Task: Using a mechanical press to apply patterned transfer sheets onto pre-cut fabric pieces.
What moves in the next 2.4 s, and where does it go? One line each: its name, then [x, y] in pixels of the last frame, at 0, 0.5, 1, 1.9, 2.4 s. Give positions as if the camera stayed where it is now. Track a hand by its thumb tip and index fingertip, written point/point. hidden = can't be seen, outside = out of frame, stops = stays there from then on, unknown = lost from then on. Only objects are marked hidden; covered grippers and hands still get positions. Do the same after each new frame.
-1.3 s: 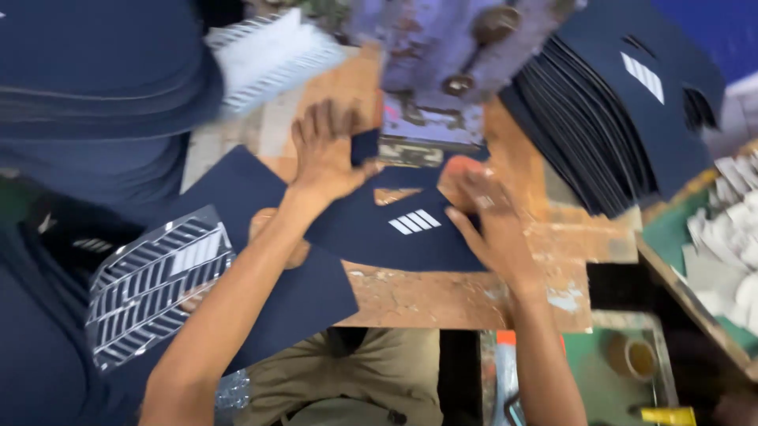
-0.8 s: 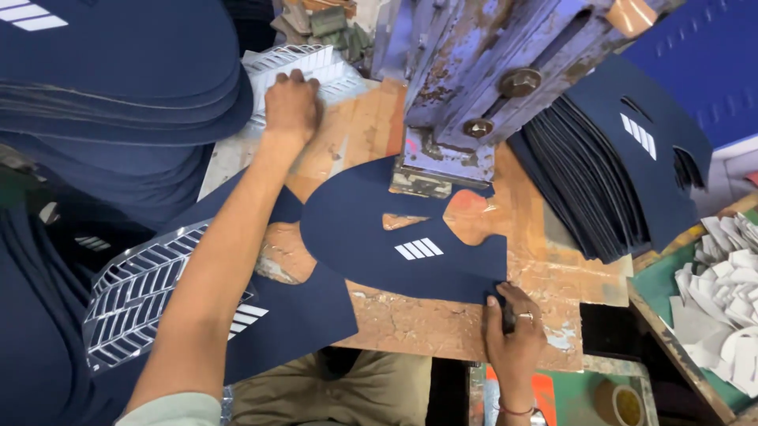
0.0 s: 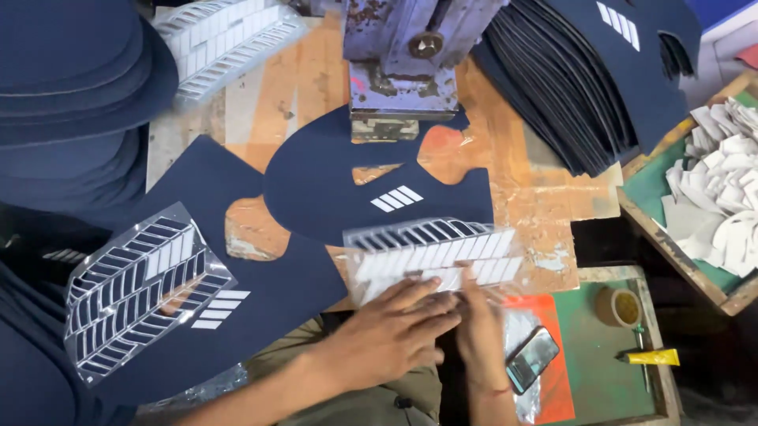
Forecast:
clear transfer sheet with white stripes: [434, 260] [407, 194] [427, 145] stops
left hand: [428, 342]/[443, 303] [349, 214]/[356, 157] [370, 208]/[350, 154] [368, 207]/[354, 157] [367, 222]/[355, 169]
right hand: [467, 285]/[459, 275] [442, 214]/[444, 208] [437, 150]/[439, 151] [435, 150]/[433, 154] [491, 195]/[476, 186]

